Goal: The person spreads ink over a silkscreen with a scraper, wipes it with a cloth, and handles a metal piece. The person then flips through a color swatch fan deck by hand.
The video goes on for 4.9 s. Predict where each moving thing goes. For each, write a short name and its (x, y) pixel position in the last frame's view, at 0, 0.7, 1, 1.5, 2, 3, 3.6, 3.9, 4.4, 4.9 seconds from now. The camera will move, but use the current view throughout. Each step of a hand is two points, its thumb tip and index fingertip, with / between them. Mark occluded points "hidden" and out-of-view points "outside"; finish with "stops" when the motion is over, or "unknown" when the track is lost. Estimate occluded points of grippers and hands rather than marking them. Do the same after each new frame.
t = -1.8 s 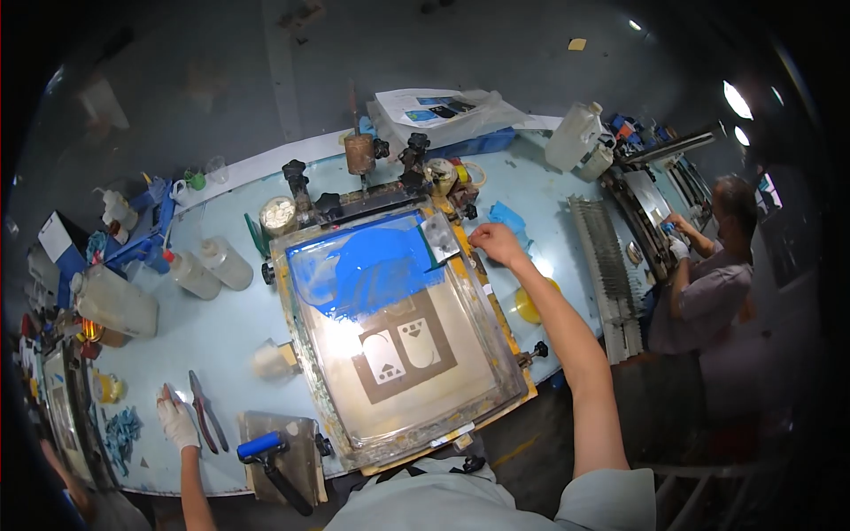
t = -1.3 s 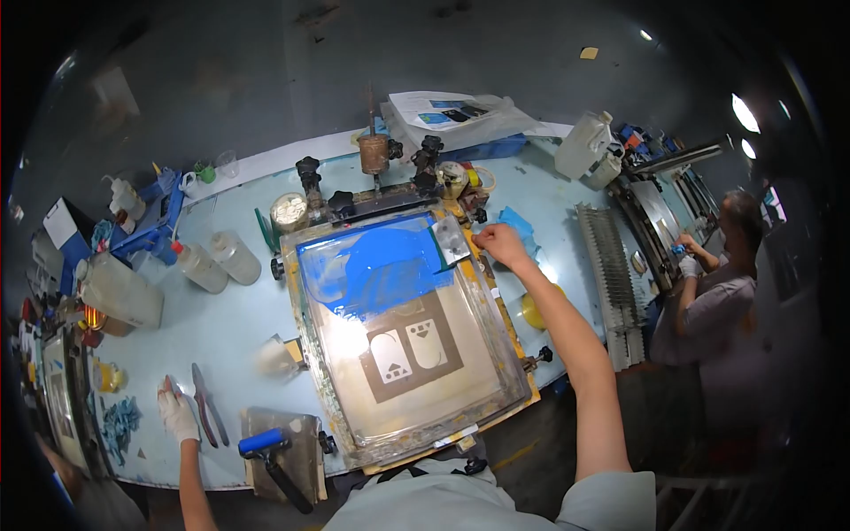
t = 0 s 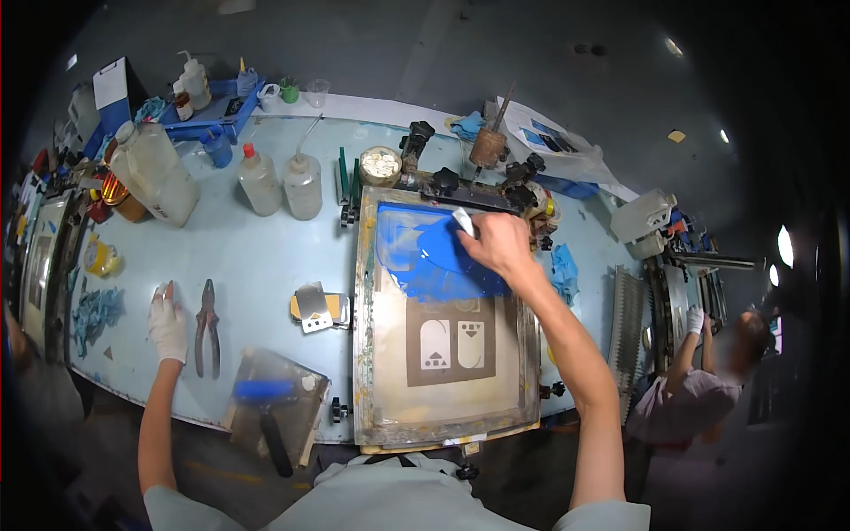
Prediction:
small metal-handled squeegee: (464, 223) (455, 238) (461, 256) (471, 255) (470, 236) (444, 244) (456, 272) (489, 237) (489, 225) (439, 256)
right hand: (462, 236)/(476, 231) (460, 252)/(472, 247) (477, 271)/(480, 256) (490, 271)/(487, 253) (470, 251)/(480, 245) (452, 263)/(459, 251) (476, 285)/(470, 266) (494, 251)/(506, 242) (484, 237)/(497, 232) (464, 256)/(441, 248)

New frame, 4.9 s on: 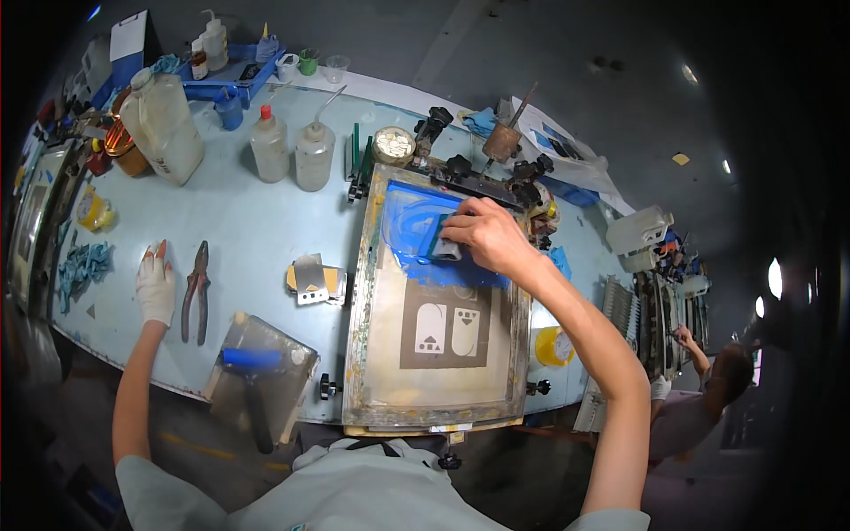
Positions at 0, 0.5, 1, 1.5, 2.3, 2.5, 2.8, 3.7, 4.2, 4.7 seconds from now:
small metal-handled squeegee: (444, 240) (449, 236) (472, 244) (508, 226) (448, 216) (456, 214) (462, 239) (476, 238) (445, 276) (508, 236)
right hand: (471, 242)/(449, 232) (458, 253)/(465, 243) (488, 261)/(488, 239) (503, 237)/(518, 238) (455, 230)/(467, 220) (459, 224)/(467, 213) (485, 240)/(468, 222) (492, 251)/(488, 229) (471, 284)/(464, 264) (511, 231)/(515, 240)

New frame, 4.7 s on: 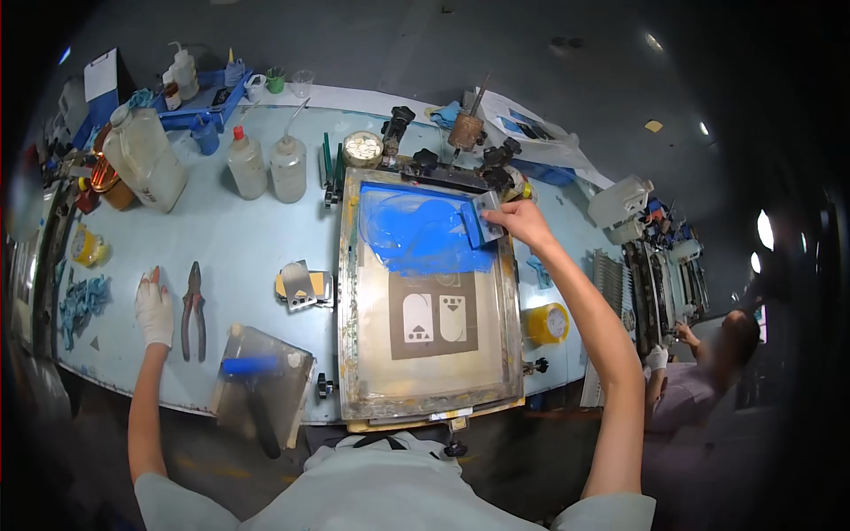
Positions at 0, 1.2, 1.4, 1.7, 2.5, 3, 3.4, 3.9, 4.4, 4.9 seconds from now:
small metal-handled squeegee: (482, 220) (495, 235) stops
metal plate with cutouts and one blue side: (297, 285) (297, 285) (297, 285) (297, 285) (297, 285) (297, 285) (297, 283) (383, 342) (444, 397) (452, 400)
left hand: (160, 291)/(153, 269) (164, 292)/(155, 270) (164, 292)/(155, 272) (164, 291)/(153, 269) (168, 290)/(159, 270) (302, 311)/(284, 254) (306, 310)/(289, 245) (382, 383)/(380, 291) (435, 433)/(472, 347) (447, 439)/(464, 341)

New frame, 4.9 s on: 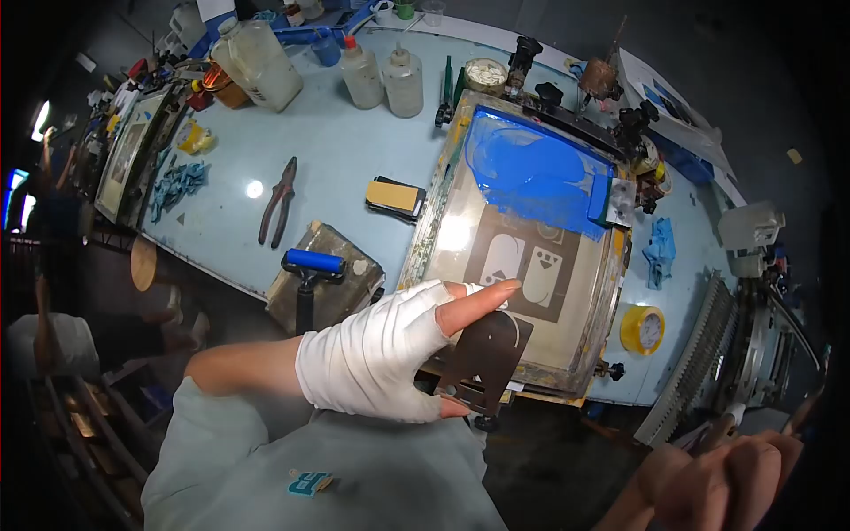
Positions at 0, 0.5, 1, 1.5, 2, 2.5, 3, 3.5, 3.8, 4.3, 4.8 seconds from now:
metal plate with cutouts and one blue side: (483, 358) (478, 348) (486, 349) (483, 308) (484, 332) (481, 347) (486, 356) (483, 357) (483, 357) (480, 355) (475, 349)
left hand: (455, 402)/(514, 280) (450, 401)/(501, 277) (451, 400)/(495, 289) (425, 277)/(495, 312) (418, 300)/(506, 328) (428, 321)/(499, 348) (436, 321)/(499, 350) (435, 319)/(500, 350) (434, 316)/(499, 349) (418, 318)/(496, 351) (413, 311)/(492, 340)
right hand: (715, 452)/(721, 457) (714, 522)/(694, 505) (554, 370)/(570, 394) (504, 368)/(513, 394) (534, 375)/(530, 362) (474, 382)/(513, 332) (474, 389)/(513, 344) (474, 387)/(510, 343) (473, 388)/(510, 345) (468, 387)/(506, 342) (463, 384)/(511, 323)

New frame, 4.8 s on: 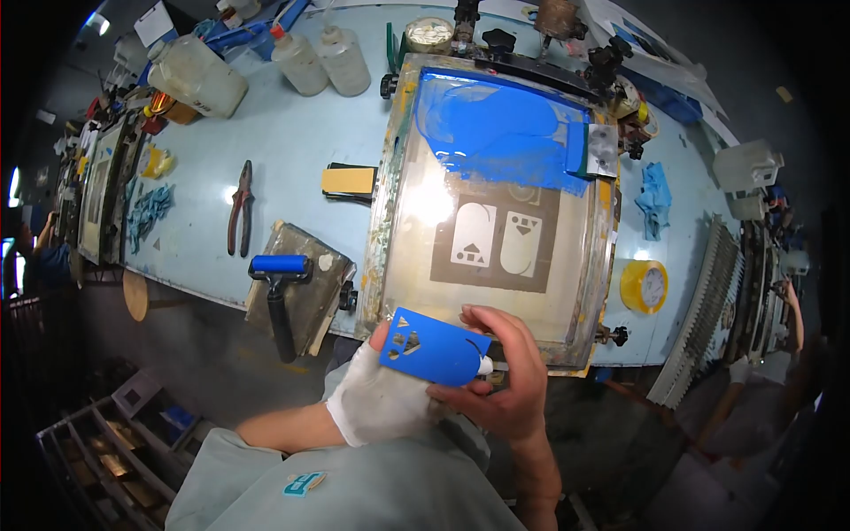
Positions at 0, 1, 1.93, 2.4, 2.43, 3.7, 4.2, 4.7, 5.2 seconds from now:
metal plate with cutouts and one blue side: (433, 349) (367, 272) hidden hidden hidden hidden hidden hidden hidden
left hand: (369, 310)/(464, 328) (377, 300)/(367, 232) (352, 432)/(342, 409) (415, 471)/(426, 446) (420, 475)/(433, 450) outside unknown
right hand: (432, 385)/(476, 311) (453, 364)/(477, 318) (371, 453)/(373, 441) (398, 417)/(396, 412) (397, 411)/(395, 405) outside unknown

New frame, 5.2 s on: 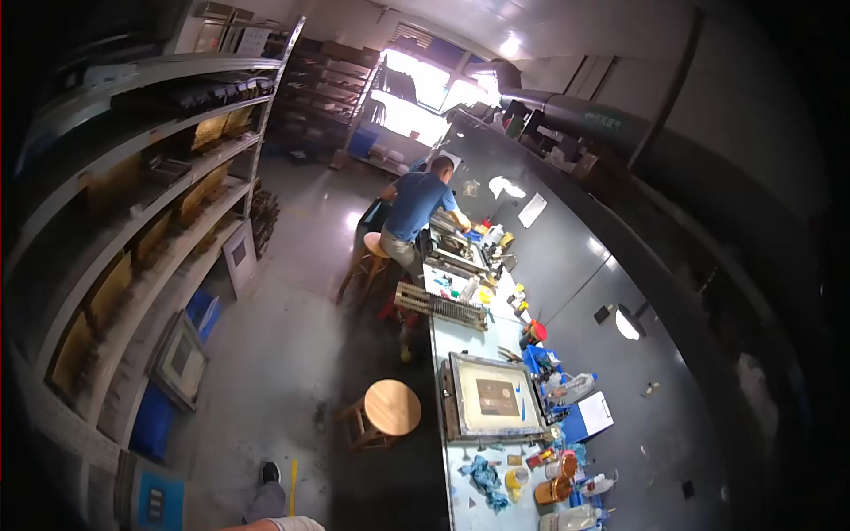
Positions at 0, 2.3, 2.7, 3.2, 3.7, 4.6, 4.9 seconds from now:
color swatch fan deck with orange cover: hidden (510, 208) (428, 335) (352, 506) outside outside outside
left hand: outside (470, 204)/(480, 203) (406, 311)/(412, 315) (355, 448)/(364, 466) outside outside outside
right hand: (371, 484)/(369, 483) (405, 314)/(406, 319) (406, 348)/(409, 333) (351, 473)/(373, 487) outside unknown

